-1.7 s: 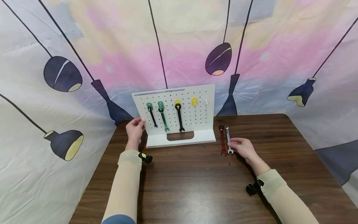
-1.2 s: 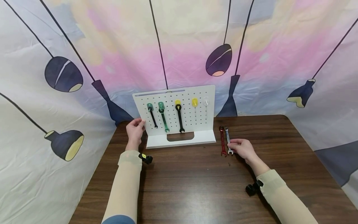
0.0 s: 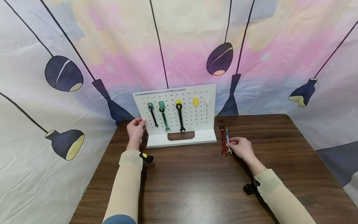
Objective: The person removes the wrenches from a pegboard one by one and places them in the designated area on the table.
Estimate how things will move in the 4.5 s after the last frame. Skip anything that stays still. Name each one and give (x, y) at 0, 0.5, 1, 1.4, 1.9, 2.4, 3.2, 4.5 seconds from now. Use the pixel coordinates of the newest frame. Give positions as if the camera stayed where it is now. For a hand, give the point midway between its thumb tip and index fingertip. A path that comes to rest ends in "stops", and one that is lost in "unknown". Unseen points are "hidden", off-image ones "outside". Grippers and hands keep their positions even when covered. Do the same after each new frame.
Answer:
right hand: (224, 143) (226, 143) (226, 144) (226, 144) (226, 143) (228, 139) (214, 133) (187, 136)

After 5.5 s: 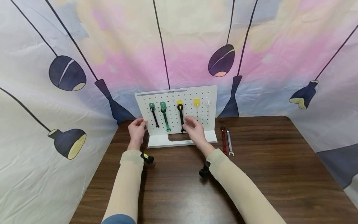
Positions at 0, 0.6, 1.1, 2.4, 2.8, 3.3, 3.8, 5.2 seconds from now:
large black wrench: (182, 118) (182, 118) (181, 118) (182, 119) (182, 121) (182, 123) (182, 125) (183, 127)
right hand: (179, 121) (178, 120) (178, 120) (177, 123) (177, 125) (177, 129) (176, 130) (178, 133)

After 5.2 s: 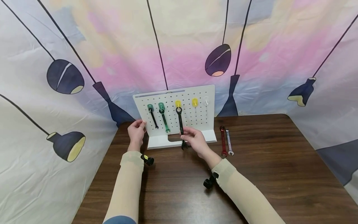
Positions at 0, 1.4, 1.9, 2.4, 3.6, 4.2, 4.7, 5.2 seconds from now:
large black wrench: (181, 128) (182, 128) (181, 127) (182, 127) (192, 130) (206, 133) (219, 135) (229, 137)
right hand: (176, 133) (176, 133) (176, 132) (176, 132) (187, 136) (203, 139) (216, 140) (225, 140)

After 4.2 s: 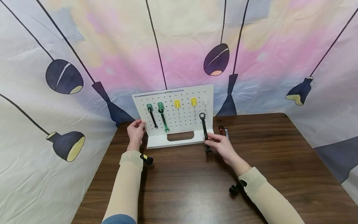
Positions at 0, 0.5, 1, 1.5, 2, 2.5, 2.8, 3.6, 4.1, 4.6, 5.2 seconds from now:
large black wrench: (205, 133) (218, 134) (228, 136) (234, 137) stops
right hand: (202, 139) (215, 139) (224, 139) (230, 140) (231, 140) (231, 141) (231, 141) (230, 143) (231, 143) (231, 142) (231, 138)

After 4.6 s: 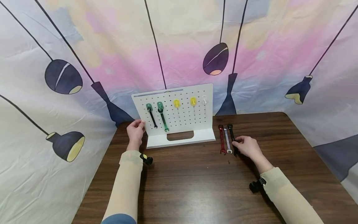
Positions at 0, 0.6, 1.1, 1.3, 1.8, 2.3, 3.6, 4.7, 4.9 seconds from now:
right hand: (231, 141) (231, 138) (226, 133) (221, 132) (206, 132) (198, 132) (178, 125) (166, 123) (164, 122)

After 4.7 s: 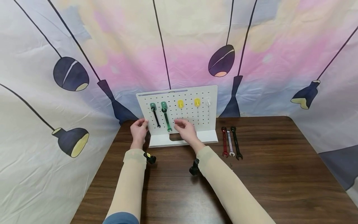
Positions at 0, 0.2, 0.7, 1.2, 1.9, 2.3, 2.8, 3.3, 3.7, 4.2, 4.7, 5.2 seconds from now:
green wrench: (167, 120) (167, 120) (167, 120) (167, 121) (167, 124) (166, 126) (166, 126) (165, 127) (165, 125) (167, 127) (173, 128) (182, 128)
right hand: (169, 123) (167, 122) (164, 121) (162, 122) (162, 128) (161, 129) (160, 130) (160, 130) (160, 128) (161, 130) (168, 132) (177, 132)

